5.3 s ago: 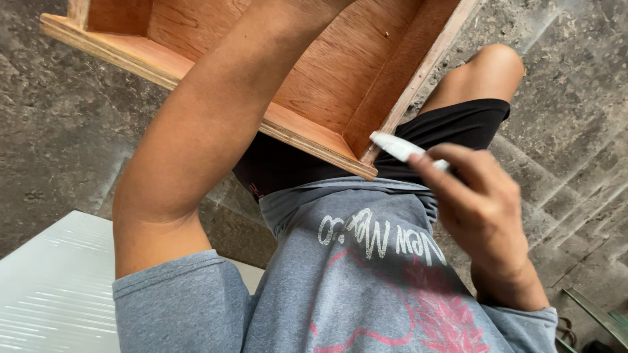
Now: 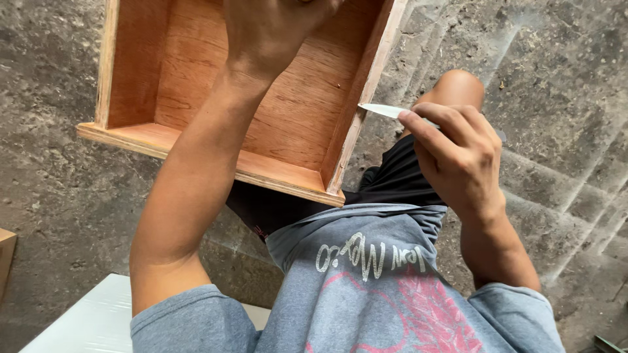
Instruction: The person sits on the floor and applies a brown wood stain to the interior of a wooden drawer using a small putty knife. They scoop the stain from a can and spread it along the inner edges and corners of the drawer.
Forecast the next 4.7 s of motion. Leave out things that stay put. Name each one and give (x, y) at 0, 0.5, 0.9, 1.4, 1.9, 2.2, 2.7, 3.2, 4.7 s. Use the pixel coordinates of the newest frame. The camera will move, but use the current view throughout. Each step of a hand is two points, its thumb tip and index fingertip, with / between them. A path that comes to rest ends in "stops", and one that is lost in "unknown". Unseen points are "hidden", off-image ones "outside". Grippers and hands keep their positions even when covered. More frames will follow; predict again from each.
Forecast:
wooden drawer: (257, 64) (257, 64) (257, 64) (257, 64) (257, 64) (257, 64) outside outside outside
small yellow-labelled can of stain: hidden hidden hidden outside outside outside (77, 56) (85, 80) (319, 173)
black-handled knife: (402, 115) (387, 133) (412, 132) (438, 105) (407, 154) (407, 155) (401, 159) (403, 168) (495, 13)
right hand: (415, 133)/(405, 116) (404, 147)/(394, 129) (423, 142)/(422, 130) (429, 122)/(434, 112) (378, 179)/(393, 152) (374, 182)/(399, 153) (367, 175)/(393, 155) (373, 166)/(394, 160) (450, 35)/(459, 18)

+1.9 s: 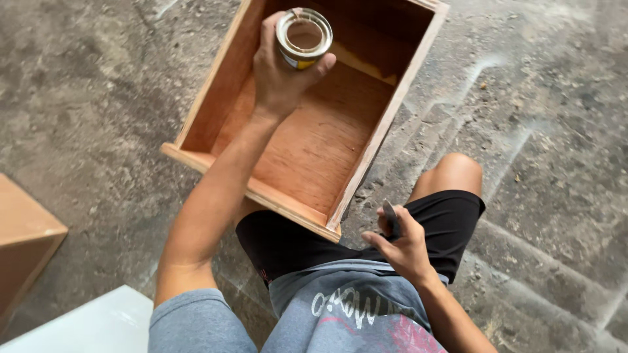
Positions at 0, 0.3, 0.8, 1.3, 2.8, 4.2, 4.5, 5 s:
wooden drawer: (312, 106) (312, 106) (321, 91) (340, 82) (312, 71) stops
small yellow-labelled can of stain: (303, 39) (223, 58) (171, 106) (168, 121) (310, 211) (340, 174) (329, 175) (325, 182)
black-handled knife: (391, 218) (393, 219) (386, 221) (388, 230) (453, 120) (381, 156) (366, 170) (358, 188)
flat black square scraper: hidden hidden hidden hidden (223, 180) (236, 176) (230, 194) (243, 198)
left hand: (334, 58)/(293, 15) (262, 82)/(210, 40) (189, 115)/(157, 87) (173, 131)/(149, 107) (346, 225)/(286, 195) (245, 177)/(253, 179) (237, 193)/(240, 187) (250, 199)/(255, 193)
right hand: (365, 235)/(380, 213) (362, 238)/(385, 216) (357, 231)/(380, 216) (364, 224)/(380, 220) (422, 130)/(431, 121) (352, 196)/(351, 139) (339, 202)/(340, 141) (326, 204)/(343, 145)

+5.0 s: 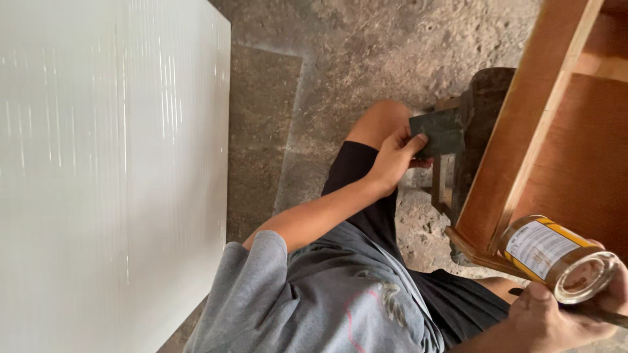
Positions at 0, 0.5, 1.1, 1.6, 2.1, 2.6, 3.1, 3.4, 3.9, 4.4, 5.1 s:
wooden drawer: (564, 147) (564, 147) (564, 147) (564, 147) (564, 147) (564, 147) (617, 160) outside outside outside outside
small yellow-labelled can of stain: (557, 259) (557, 253) (555, 261) (561, 266) (571, 252) outside (607, 206) (609, 221) outside outside outside
black-handled knife: (584, 310) (627, 309) (615, 320) (618, 324) (602, 301) (571, 351) (618, 304) outside outside outside outside
flat black square scraper: (437, 133) (441, 147) (464, 147) (480, 154) hidden hidden hidden hidden hidden hidden hidden
left hand: (422, 134)/(428, 136) (423, 146)/(426, 148) (445, 139)/(437, 145) (470, 160)/(450, 160) (524, 203)/(560, 155) (595, 257)/outside (575, 236)/outside (577, 254)/outside outside outside outside
right hand: (549, 276)/(622, 273) (543, 270)/(605, 254) (541, 285)/(599, 265) (544, 288)/(605, 269) (537, 271)/(606, 251) (556, 305)/(595, 315) (602, 281)/outside outside outside outside (619, 296)/outside

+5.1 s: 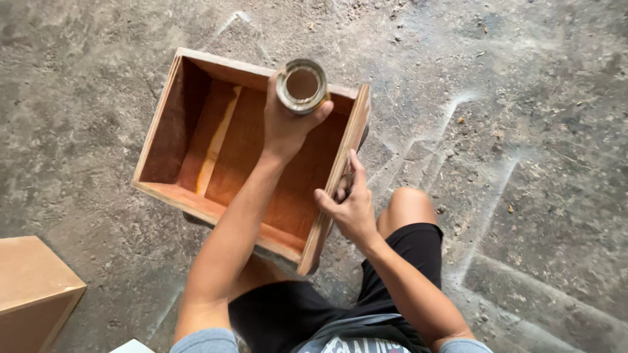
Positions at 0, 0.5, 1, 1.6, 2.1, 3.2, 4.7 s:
wooden drawer: (253, 155) (246, 159) (237, 156) stops
small yellow-labelled can of stain: (302, 87) (293, 83) (317, 100) (331, 116) (333, 117) (331, 101) (320, 94)
black-handled knife: (346, 179) (352, 187) (423, 144) (351, 111) (354, 107) (380, 108) (393, 121)
left hand: (329, 106)/(298, 72) (321, 98)/(295, 74) (340, 123)/(298, 74) (346, 122)/(312, 81) (346, 123)/(314, 83) (350, 123)/(311, 73) (345, 112)/(299, 74)
right hand: (319, 192)/(354, 150) (322, 210)/(350, 164) (423, 163)/(424, 133) (388, 121)/(372, 103) (393, 117)/(380, 104) (390, 124)/(381, 101) (400, 134)/(393, 117)

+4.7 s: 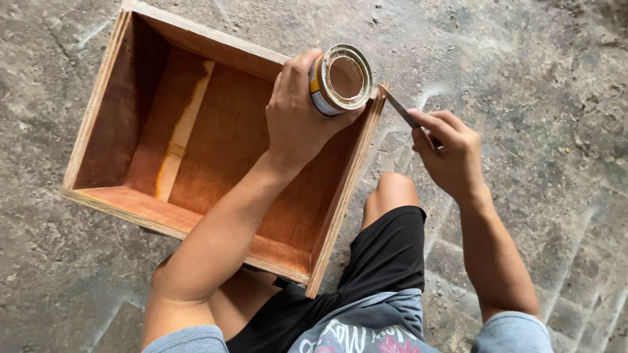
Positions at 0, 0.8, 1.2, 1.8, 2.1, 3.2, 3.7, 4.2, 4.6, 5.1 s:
black-handled knife: (409, 118) (430, 102) (429, 97) (430, 98) (424, 100) (421, 98) (414, 123) (422, 137) (408, 121) (404, 154)
right hand: (415, 132)/(411, 113) (437, 118)/(430, 112) (437, 111)/(432, 110) (440, 108)/(432, 106) (440, 111)/(428, 104) (441, 114)/(426, 106) (439, 130)/(422, 122) (431, 153)/(419, 140) (428, 136)/(415, 128) (417, 169)/(403, 156)

